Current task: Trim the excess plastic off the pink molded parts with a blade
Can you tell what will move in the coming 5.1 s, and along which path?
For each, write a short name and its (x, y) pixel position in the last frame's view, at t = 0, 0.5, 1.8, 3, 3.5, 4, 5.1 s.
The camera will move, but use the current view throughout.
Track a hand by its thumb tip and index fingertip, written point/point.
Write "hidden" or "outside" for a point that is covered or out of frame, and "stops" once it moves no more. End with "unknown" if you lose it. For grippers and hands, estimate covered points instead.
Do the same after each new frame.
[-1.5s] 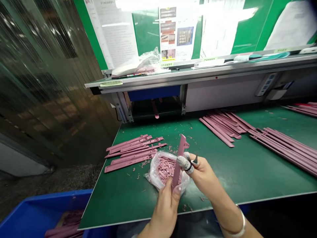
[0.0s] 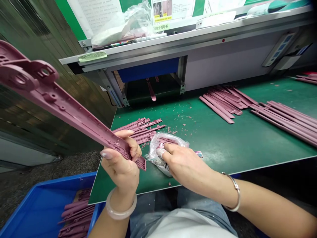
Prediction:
pink molded plastic part: (77, 116) (151, 153) (148, 131) hidden (157, 170) (151, 142) (136, 144)
small trimming blade: (156, 158) (173, 112) (177, 142) (176, 135) (169, 137) (157, 169) (177, 154)
left hand: (101, 147)/(133, 134) (148, 140)/(156, 136) (155, 142)/(165, 135) unknown
right hand: (176, 162)/(164, 161) (187, 124)/(177, 120) (173, 153)/(176, 154) (183, 143)/(183, 146) (176, 143)/(172, 145) (163, 177)/(162, 173) (181, 154)/(178, 156)

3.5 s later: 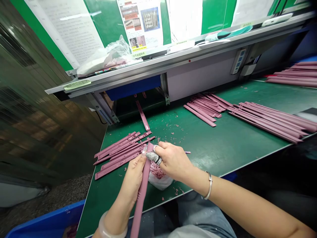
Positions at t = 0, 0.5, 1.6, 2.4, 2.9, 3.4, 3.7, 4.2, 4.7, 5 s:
pink molded plastic part: (143, 188) (141, 157) (120, 163) (142, 183) (143, 190) (139, 199) (138, 198) (143, 192) (138, 191) (144, 186)
small trimming blade: (155, 151) (147, 186) (161, 168) (158, 162) (157, 162) (155, 162) (154, 162) (158, 155) (152, 157) (154, 151)
left hand: (149, 152)/(156, 155) (134, 125)/(141, 127) (141, 169)/(151, 161) (154, 177)/(153, 163) (153, 173)/(152, 162) (137, 164)/(150, 168) (138, 164)/(151, 169) (140, 161)/(152, 168) (137, 156)/(148, 167) (140, 152)/(150, 160)
right hand: (162, 156)/(158, 158) (154, 194)/(153, 190) (164, 167)/(163, 169) (166, 163)/(162, 169) (164, 164)/(161, 167) unknown

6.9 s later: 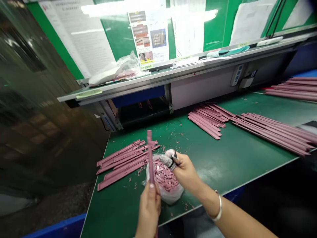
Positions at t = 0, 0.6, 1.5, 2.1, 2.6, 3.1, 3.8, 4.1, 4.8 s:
pink molded plastic part: (151, 175) (63, 167) (83, 152) (151, 184) (160, 188) (146, 183) (145, 180) (146, 181) (151, 184)
small trimming blade: (175, 157) (152, 192) (154, 183) (168, 141) (173, 127) (168, 141) (166, 141) (164, 140) (162, 137)
left hand: (150, 183)/(157, 188) (94, 203)/(126, 170) (96, 184)/(131, 167) (154, 186)/(153, 171) (157, 193)/(162, 178) (143, 188)/(157, 178) (142, 192)/(153, 178) (143, 190)/(157, 178) (150, 175)/(156, 170)
right hand: (167, 162)/(168, 169) (176, 196)/(166, 196) (171, 184)/(157, 177) (183, 147)/(169, 135) (180, 133)/(175, 126) (178, 146)/(167, 136) (173, 146)/(163, 137) (175, 145)/(164, 136) (172, 144)/(169, 146)

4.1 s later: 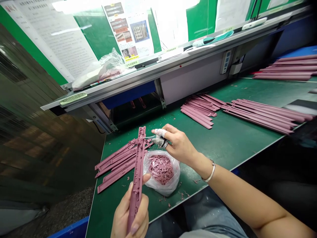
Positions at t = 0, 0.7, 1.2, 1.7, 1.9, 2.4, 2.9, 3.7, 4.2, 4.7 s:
pink molded plastic part: (138, 178) (144, 181) (145, 182) (126, 149) (139, 143) (124, 163) (144, 175) (145, 188) (139, 171) (120, 160)
small trimming blade: (153, 137) (151, 134) (151, 145) (150, 177) (162, 157) (166, 178) (164, 162) (151, 166) (155, 197) (159, 184)
left hand: (135, 188)/(146, 175) (141, 172)/(148, 167) (143, 169)/(150, 173) (124, 142)/(129, 136) (143, 154)/(141, 142) (145, 170)/(156, 159) (156, 177)/(156, 157) (143, 143)/(149, 151) (124, 133)/(128, 143) (119, 160)/(126, 156)
right hand: (164, 140)/(152, 133) (161, 140)/(158, 142) (155, 146)/(156, 147) (147, 194)/(155, 189) (153, 176)/(163, 174) (171, 170)/(166, 172) (177, 165)/(169, 170) (152, 173)/(154, 174) (166, 206)/(162, 203) (172, 187)/(162, 190)

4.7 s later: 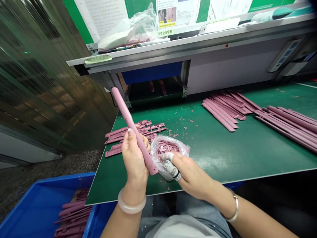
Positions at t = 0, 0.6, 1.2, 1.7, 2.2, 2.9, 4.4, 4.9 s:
pink molded plastic part: (134, 130) (144, 134) (142, 139) (137, 139) (129, 141) (147, 156) (226, 106) (231, 113)
pink molded plastic part: (115, 152) (115, 152) (115, 152) (115, 152) (115, 152) (115, 152) (126, 146) (129, 145)
small trimming blade: (165, 165) (161, 170) (163, 171) (171, 158) (175, 156) (176, 148) (224, 121) (219, 127)
left hand: (134, 129)/(140, 128) (145, 131)/(151, 132) (142, 133)/(148, 136) (137, 136)/(144, 133) (163, 156)/(167, 139) (163, 152)/(165, 141) (131, 150)/(131, 145) (127, 148)/(127, 145)
right hand: (179, 173)/(168, 171) (182, 170)/(162, 164) (178, 174)/(165, 164) (180, 169)/(171, 163) (177, 160)/(178, 166) (182, 153)/(178, 157) (224, 122)/(223, 115) (222, 127)/(219, 123)

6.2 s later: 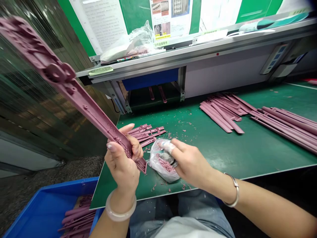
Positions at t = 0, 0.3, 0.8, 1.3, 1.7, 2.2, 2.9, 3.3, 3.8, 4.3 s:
pink molded plastic part: (92, 112) (145, 153) (156, 156) (155, 156) (155, 153) (154, 156) (157, 158) (151, 151) (150, 128) (134, 138)
small trimming blade: (158, 153) (173, 132) (176, 121) (183, 109) (177, 119) (185, 101) (175, 119) (154, 153) (173, 146) (176, 162)
left hand: (110, 141)/(134, 127) (147, 147)/(148, 135) (160, 158)/(156, 146) (152, 157)/(164, 149) (150, 155)/(161, 145) (153, 158)/(166, 153) (157, 150)/(159, 150) (153, 133)/(157, 135) (155, 142)/(155, 128) (153, 151)/(165, 141)
right hand: (175, 157)/(160, 147) (190, 139)/(174, 126) (192, 128)/(179, 115) (193, 114)/(186, 103) (190, 125)/(179, 112) (195, 113)/(185, 106) (175, 125)/(179, 126) (159, 161)/(158, 159) (163, 159)/(166, 157) (183, 157)/(177, 157)

